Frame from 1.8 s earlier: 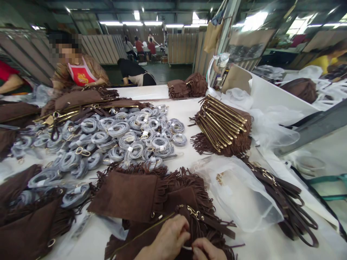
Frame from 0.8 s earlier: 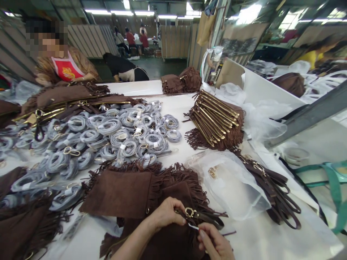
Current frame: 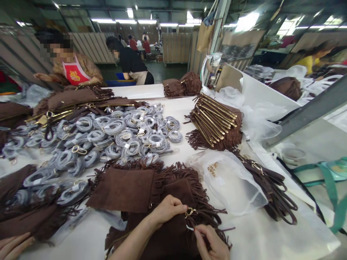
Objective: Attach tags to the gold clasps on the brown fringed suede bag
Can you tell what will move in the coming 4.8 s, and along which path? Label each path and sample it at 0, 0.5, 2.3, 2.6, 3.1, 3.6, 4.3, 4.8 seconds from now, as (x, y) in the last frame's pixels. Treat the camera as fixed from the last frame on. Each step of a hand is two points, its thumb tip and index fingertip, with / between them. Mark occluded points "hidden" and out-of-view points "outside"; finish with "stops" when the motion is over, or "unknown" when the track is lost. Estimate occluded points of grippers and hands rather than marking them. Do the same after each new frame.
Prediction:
brown fringed suede bag: (168, 237) (165, 238) (166, 243) (167, 242) stops
kraft paper tag with white string: (192, 230) hidden (190, 221) (190, 222) (191, 221) (188, 223) (186, 220) (186, 215)
left hand: (189, 207)/(179, 215) (187, 201)/(181, 216) (182, 206)/(181, 209) (183, 214)/(185, 220) (183, 216)/(186, 219) (180, 217)/(187, 221) (183, 204)/(180, 210) (183, 205)/(183, 210)
right hand: (197, 232)/(193, 233) (192, 226)/(187, 223) (191, 228)/(186, 224) (193, 227)/(190, 225) (194, 220)/(192, 224) (190, 223)/(189, 227) (192, 217)/(188, 217) (186, 211)/(185, 218)

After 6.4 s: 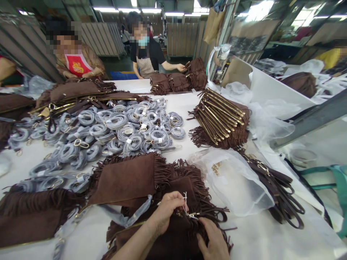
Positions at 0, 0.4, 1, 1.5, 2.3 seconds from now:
brown fringed suede bag: (171, 240) (171, 237) (161, 234) (161, 234) (162, 230)
kraft paper tag with white string: (187, 209) (205, 232) (184, 213) (180, 213) (161, 207)
left hand: (185, 201)/(183, 206) (184, 198)/(180, 203) (183, 227)/(188, 229) (179, 213)/(177, 215) (150, 207)/(151, 203)
right hand: (200, 235)/(197, 219) (206, 226)/(206, 238) (185, 214)/(184, 215) (184, 214)/(179, 220) (195, 216)/(192, 214)

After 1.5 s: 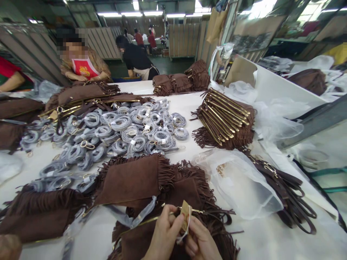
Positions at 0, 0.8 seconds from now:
kraft paper tag with white string: (185, 215) (165, 209)
left hand: (184, 215)/(182, 217) (155, 209)/(155, 205)
right hand: (189, 217)/(184, 222) (201, 218)/(197, 216)

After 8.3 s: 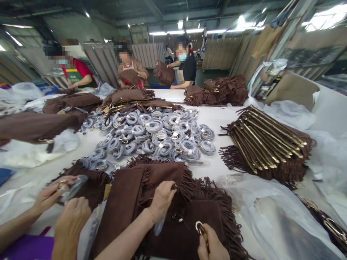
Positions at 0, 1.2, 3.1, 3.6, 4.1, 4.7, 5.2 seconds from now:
brown fringed suede bag: (176, 231) (166, 233) (175, 210) stops
kraft paper tag with white string: hidden hidden hidden (293, 230) (297, 251) outside (197, 230)
right hand: (203, 237)/(200, 226) (178, 198)/(175, 195) unknown

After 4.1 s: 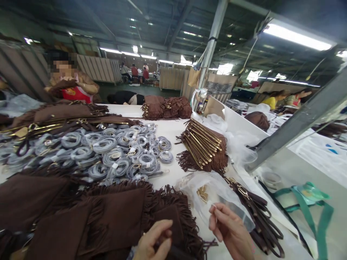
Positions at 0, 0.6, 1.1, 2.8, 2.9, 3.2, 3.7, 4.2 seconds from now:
brown fringed suede bag: (136, 236) (136, 236) (136, 236) outside outside outside stops
kraft paper tag with white string: (213, 213) outside (152, 240) hidden (148, 247) (153, 243) (152, 239) (153, 233)
left hand: (167, 240)/(172, 223) (172, 239)/(170, 249) (145, 219)/(143, 226) (132, 228)/(134, 228) (139, 239)/(142, 239) (141, 242)/(146, 239) (143, 234)/(148, 228) (143, 230)/(150, 226)
right hand: (215, 208)/(211, 212) (178, 233)/(175, 241) (155, 259)/(154, 259) unknown

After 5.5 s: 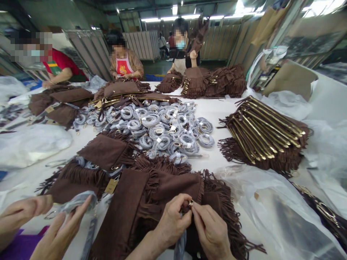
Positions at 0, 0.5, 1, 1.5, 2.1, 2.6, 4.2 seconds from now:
brown fringed suede bag: (190, 240) (188, 242) (184, 241) (180, 240) (190, 241) stops
left hand: (189, 211)/(193, 202) (190, 214)/(194, 205) (135, 211)/(141, 207) (190, 214)/(194, 206) (191, 217)/(197, 210) (191, 214)/(195, 213) (193, 222)/(197, 213)

